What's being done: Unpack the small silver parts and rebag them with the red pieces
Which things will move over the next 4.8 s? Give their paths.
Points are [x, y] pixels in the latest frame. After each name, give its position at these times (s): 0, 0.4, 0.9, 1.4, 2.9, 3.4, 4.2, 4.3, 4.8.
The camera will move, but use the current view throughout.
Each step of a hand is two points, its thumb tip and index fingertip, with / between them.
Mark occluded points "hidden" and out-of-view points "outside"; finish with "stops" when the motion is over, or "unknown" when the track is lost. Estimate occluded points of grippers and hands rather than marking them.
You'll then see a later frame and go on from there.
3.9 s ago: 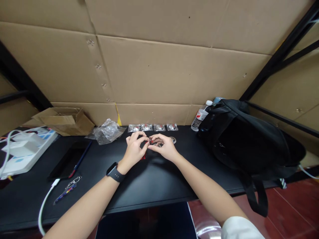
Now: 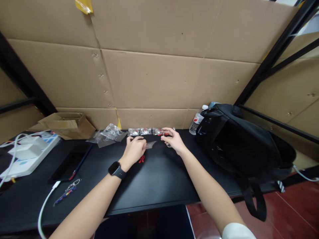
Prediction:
round silver disc: [164, 133] [162, 137] [163, 145] [162, 148] hidden hidden hidden hidden hidden
round silver disc: [165, 133] [163, 137] [164, 146] [163, 148] hidden hidden hidden hidden hidden
left hand: [143, 147]/[143, 150] [152, 161]/[154, 155] [151, 162]/[157, 158] [151, 164]/[158, 157] [142, 149]/[148, 147] [146, 147]/[146, 148] [146, 148]/[150, 146] [147, 148]/[149, 145] [145, 145]/[146, 145]
right hand: [161, 138]/[162, 130] [160, 141]/[160, 133] [162, 155]/[158, 145] [158, 157]/[160, 151] [159, 151]/[154, 147] [158, 147]/[157, 148] [158, 148]/[153, 145] [157, 150]/[152, 145] [154, 144]/[151, 144]

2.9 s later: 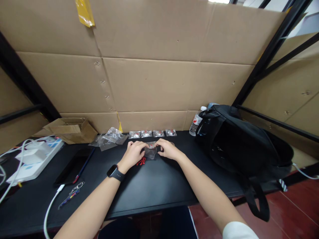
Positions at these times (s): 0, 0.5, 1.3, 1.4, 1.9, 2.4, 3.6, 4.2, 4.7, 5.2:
round silver disc: hidden hidden hidden hidden hidden hidden [165, 152] [151, 147] stops
small clear plastic bag: [151, 151] [152, 148] [152, 148] [152, 147] [150, 147] [141, 144] [139, 139] stops
small red piece: hidden hidden hidden hidden hidden hidden [139, 157] [148, 148] stops
left hand: [143, 151]/[149, 149] [147, 149]/[147, 150] [147, 150]/[151, 148] [148, 150]/[150, 147] [146, 147]/[147, 147] [137, 143]/[138, 144] [142, 158]/[142, 159] [149, 149]/[148, 150] [147, 147]/[148, 147] [147, 145]/[148, 146]
right hand: [159, 153]/[155, 148] [158, 149]/[158, 150] [159, 150]/[153, 147] [158, 151]/[153, 147] [155, 146]/[152, 145] [157, 147]/[155, 141] [166, 157]/[161, 150] [151, 153]/[151, 143] [148, 153]/[151, 147] [152, 145]/[149, 147]

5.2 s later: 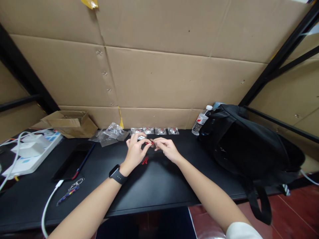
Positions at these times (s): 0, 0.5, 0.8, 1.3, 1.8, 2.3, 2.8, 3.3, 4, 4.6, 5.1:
round silver disc: [153, 143] [153, 145] [154, 146] [154, 148] [153, 151] [155, 152] stops
round silver disc: hidden hidden hidden hidden hidden [166, 151] [166, 152] [157, 141] [152, 142] [152, 143] [152, 146]
small red piece: [151, 144] [151, 146] [151, 147] [150, 148] [153, 150] [156, 151] stops
small red piece: hidden hidden hidden hidden hidden hidden [139, 155] [148, 143] [149, 143] [150, 143] [150, 145]
left hand: [150, 143]/[150, 144] [152, 145]/[152, 146] [152, 147]/[152, 148] [154, 154]/[154, 144] [150, 153]/[151, 147] [128, 141]/[129, 139] [144, 157]/[142, 158] [149, 144]/[149, 144] [150, 144]/[151, 144] [150, 144]/[151, 144] [153, 152]/[155, 144]
right hand: [156, 144]/[152, 145] [154, 148]/[155, 147] [154, 148]/[155, 149] [156, 149]/[155, 150] [157, 150]/[157, 150] [165, 155]/[162, 147] [170, 157]/[163, 150] [158, 146]/[157, 137] [152, 152]/[153, 140] [155, 146]/[154, 145] [154, 147]/[155, 148]

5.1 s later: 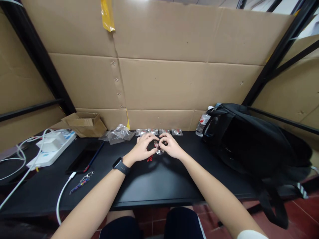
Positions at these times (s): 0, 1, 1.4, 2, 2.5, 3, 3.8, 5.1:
round silver disc: [160, 151] [160, 151] [160, 151] [160, 151] [160, 151] [157, 141] [156, 140] [167, 145]
round silver disc: [156, 143] [153, 148] [153, 148] [153, 148] [153, 149] [152, 139] [154, 140] [165, 145]
small red piece: [160, 150] [160, 150] [160, 150] [160, 150] [161, 149] [159, 140] hidden hidden
left hand: [157, 148]/[159, 141] [146, 139]/[148, 139] [131, 138]/[128, 137] [140, 138]/[140, 138] [153, 147]/[154, 149] [150, 139]/[151, 141] [148, 136]/[148, 136] [156, 152]/[160, 151]
right hand: [158, 144]/[159, 146] [167, 147]/[166, 144] [171, 155]/[165, 147] [172, 155]/[168, 148] [162, 151]/[160, 151] [159, 142]/[158, 142] [156, 139]/[154, 133] [164, 151]/[164, 146]

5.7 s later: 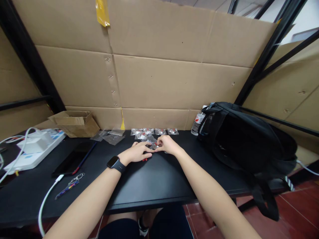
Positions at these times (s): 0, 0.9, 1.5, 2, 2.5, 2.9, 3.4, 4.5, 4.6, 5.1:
round silver disc: hidden hidden hidden hidden hidden hidden hidden [165, 148] [166, 148] [155, 141]
small red piece: hidden hidden hidden hidden hidden hidden hidden [146, 149] [146, 148] [148, 143]
left hand: [151, 155]/[156, 153] [150, 156]/[154, 155] [144, 147]/[150, 143] [146, 143]/[146, 139] [150, 149]/[149, 145] [146, 144]/[148, 141] [139, 142]/[140, 144] [145, 148]/[146, 149] [144, 147]/[146, 148] [146, 142]/[147, 143]
right hand: [156, 151]/[158, 146] [153, 144]/[156, 140] [158, 145]/[157, 141] [158, 141]/[157, 137] [156, 146]/[154, 143] [155, 143]/[154, 136] [157, 141]/[154, 140] [168, 153]/[165, 148] [168, 153]/[165, 147] [156, 147]/[154, 138]

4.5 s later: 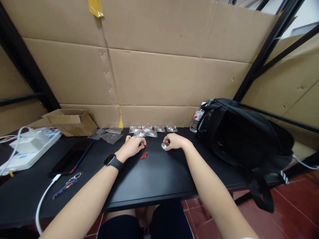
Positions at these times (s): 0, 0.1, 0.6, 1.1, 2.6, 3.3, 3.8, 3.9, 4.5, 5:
round silver disc: [164, 145] [165, 145] [154, 138] [149, 137] [150, 137] [154, 145] stops
round silver disc: hidden hidden [165, 147] [165, 147] [165, 147] [165, 147] [165, 146] [165, 146] [152, 135] [148, 136]
small red piece: [145, 147] [145, 146] [147, 140] [147, 136] [149, 136] [154, 144] [154, 144] [154, 144] hidden hidden
small red piece: hidden hidden [144, 155] [144, 155] [144, 155] [145, 154] [144, 156] [143, 156] [148, 138] [147, 137]
left hand: [144, 146]/[145, 147] [143, 145]/[145, 146] [145, 140]/[146, 140] [147, 138]/[148, 138] [147, 136]/[148, 136] [146, 155]/[141, 156] [145, 155]/[143, 158] [145, 153]/[142, 157] [146, 138]/[147, 139] [147, 137]/[148, 136]
right hand: [167, 151]/[164, 145] [167, 150]/[164, 145] [155, 144]/[153, 136] [149, 144]/[149, 134] [152, 138]/[152, 141] [157, 139]/[157, 139] [166, 151]/[163, 144] [166, 150]/[164, 144] [152, 141]/[152, 133] [148, 141]/[150, 133]

